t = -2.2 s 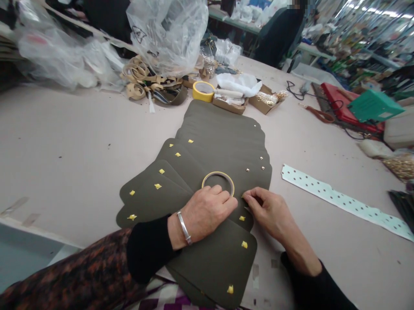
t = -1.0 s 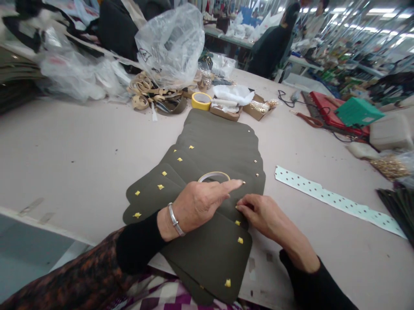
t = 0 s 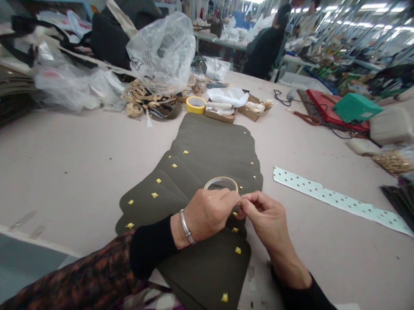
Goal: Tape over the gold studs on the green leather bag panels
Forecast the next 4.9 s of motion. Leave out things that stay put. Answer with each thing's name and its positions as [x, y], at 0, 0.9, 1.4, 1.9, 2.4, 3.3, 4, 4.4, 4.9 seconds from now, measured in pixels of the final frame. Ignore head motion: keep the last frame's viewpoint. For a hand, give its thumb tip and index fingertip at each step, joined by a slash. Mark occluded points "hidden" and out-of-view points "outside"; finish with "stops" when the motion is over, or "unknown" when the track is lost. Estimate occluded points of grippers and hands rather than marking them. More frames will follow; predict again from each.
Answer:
thin roll of yellow tape: [221, 189] [216, 187] [212, 184] [219, 191] [221, 196] [212, 174] [214, 177] [226, 192] [230, 197]
left hand: [235, 205]/[234, 208] [228, 205]/[228, 208] [228, 196]/[227, 197] [233, 205]/[244, 192] [235, 208]/[237, 208] [223, 188]/[223, 189] [226, 189]/[227, 190] [237, 204]/[246, 196] [242, 215]/[250, 204]
right hand: [242, 198]/[241, 203] [243, 185]/[245, 179] [241, 187]/[238, 191] [246, 204]/[238, 197] [246, 210]/[241, 211] [250, 207]/[249, 211] [252, 209]/[247, 209] [251, 209]/[246, 212] [251, 217]/[244, 217]

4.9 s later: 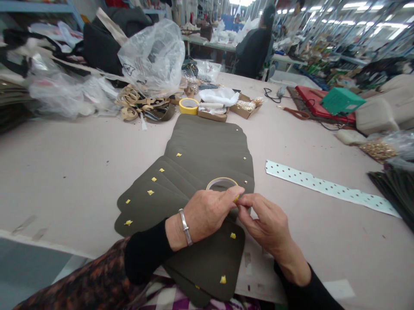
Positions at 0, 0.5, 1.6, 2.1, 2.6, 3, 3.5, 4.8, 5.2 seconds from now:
thin roll of yellow tape: [223, 189] [226, 185] [216, 181] [220, 178] [224, 181] [229, 174] [223, 175] [223, 173] [224, 179]
left hand: [234, 205]/[241, 194] [240, 195]/[238, 200] [227, 194]/[227, 196] [231, 191]/[235, 191] [237, 194]/[244, 182] [245, 181]/[242, 186] [235, 190]/[233, 192] [235, 181]/[241, 175] [238, 190]/[246, 172]
right hand: [243, 206]/[236, 206] [246, 189]/[247, 194] [246, 184]/[243, 185] [243, 195]/[241, 199] [245, 194]/[239, 194] [250, 181]/[249, 183] [248, 179]/[247, 184] [248, 191]/[241, 193] [244, 190]/[238, 189]

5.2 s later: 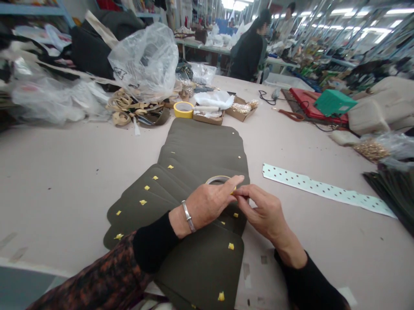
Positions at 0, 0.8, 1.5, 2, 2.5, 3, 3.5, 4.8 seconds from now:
thin roll of yellow tape: [220, 186] [219, 179] [218, 179] [216, 177] [220, 182] [218, 184] [218, 176] [209, 169]
left hand: [235, 197]/[242, 178] [231, 194]/[228, 196] [230, 194]/[228, 197] [227, 191]/[227, 194] [234, 192]/[244, 174] [234, 192]/[232, 195] [230, 188]/[228, 192] [222, 180]/[222, 181]
right hand: [241, 197]/[235, 197] [245, 178]/[245, 182] [247, 179]/[245, 176] [243, 180]/[239, 183] [245, 189]/[238, 183] [242, 196]/[235, 198] [237, 178]/[238, 181] [242, 180]/[240, 183]

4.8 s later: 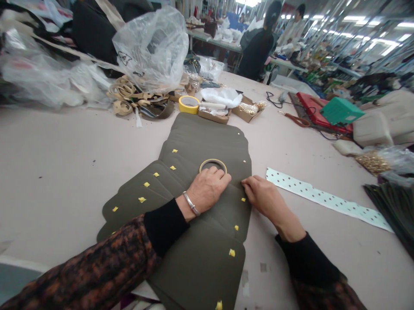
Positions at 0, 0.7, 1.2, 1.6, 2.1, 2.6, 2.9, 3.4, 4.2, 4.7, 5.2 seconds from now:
thin roll of yellow tape: [213, 170] [222, 179] [226, 180] [228, 173] [218, 172] [218, 172] [216, 172] [217, 171] [222, 174] [211, 165] [211, 164]
left hand: [225, 183]/[225, 184] [237, 189]/[248, 172] [240, 194]/[242, 191] [240, 183]/[236, 186] [230, 187]/[228, 190] [228, 186]/[227, 187] [227, 184]/[228, 186] [229, 180]/[232, 180] [237, 181]/[234, 184] [223, 175]/[223, 176] [223, 175]/[222, 176]
right hand: [245, 184]/[242, 187] [247, 190]/[242, 184] [248, 196]/[242, 198] [248, 179]/[247, 182] [244, 172]/[242, 175] [247, 175]/[243, 175] [243, 170]/[241, 176] [242, 188]/[238, 192] [245, 185]/[240, 185] [237, 170]/[237, 174] [236, 171]/[236, 166]

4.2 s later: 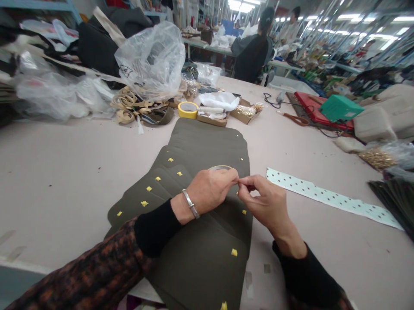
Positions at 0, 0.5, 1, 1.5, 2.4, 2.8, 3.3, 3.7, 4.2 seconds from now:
thin roll of yellow tape: [221, 176] [212, 167] [211, 166] [209, 170] [219, 175] [217, 175] [208, 173] stops
left hand: [236, 182]/[234, 185] [223, 177]/[223, 177] [223, 176]/[223, 178] [223, 180]/[222, 182] [230, 187]/[238, 175] [228, 189]/[229, 196] [220, 184]/[220, 186] [221, 188]/[222, 189] [222, 189]/[222, 189]
right hand: [244, 185]/[239, 185] [237, 172]/[237, 175] [237, 172]/[236, 168] [236, 173]/[235, 178] [239, 187]/[232, 189] [237, 187]/[233, 187] [237, 186]/[238, 190] [236, 196]/[235, 201] [238, 193]/[235, 187]

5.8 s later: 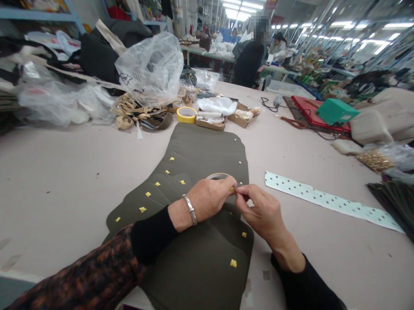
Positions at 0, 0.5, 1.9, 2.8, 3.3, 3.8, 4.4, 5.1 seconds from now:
thin roll of yellow tape: [219, 183] [226, 176] [214, 170] [214, 170] [214, 170] [214, 171] [224, 174] [222, 173]
left hand: [233, 191]/[235, 190] [237, 179]/[236, 182] [226, 180]/[227, 180] [226, 180]/[227, 180] [226, 180]/[227, 180] [226, 180]/[227, 181] [234, 181]/[240, 177] [235, 180]/[235, 181]
right hand: [242, 194]/[236, 195] [246, 177]/[246, 178] [242, 183]/[242, 182] [247, 178]/[247, 182] [247, 184]/[244, 184] [243, 182]/[240, 187] stops

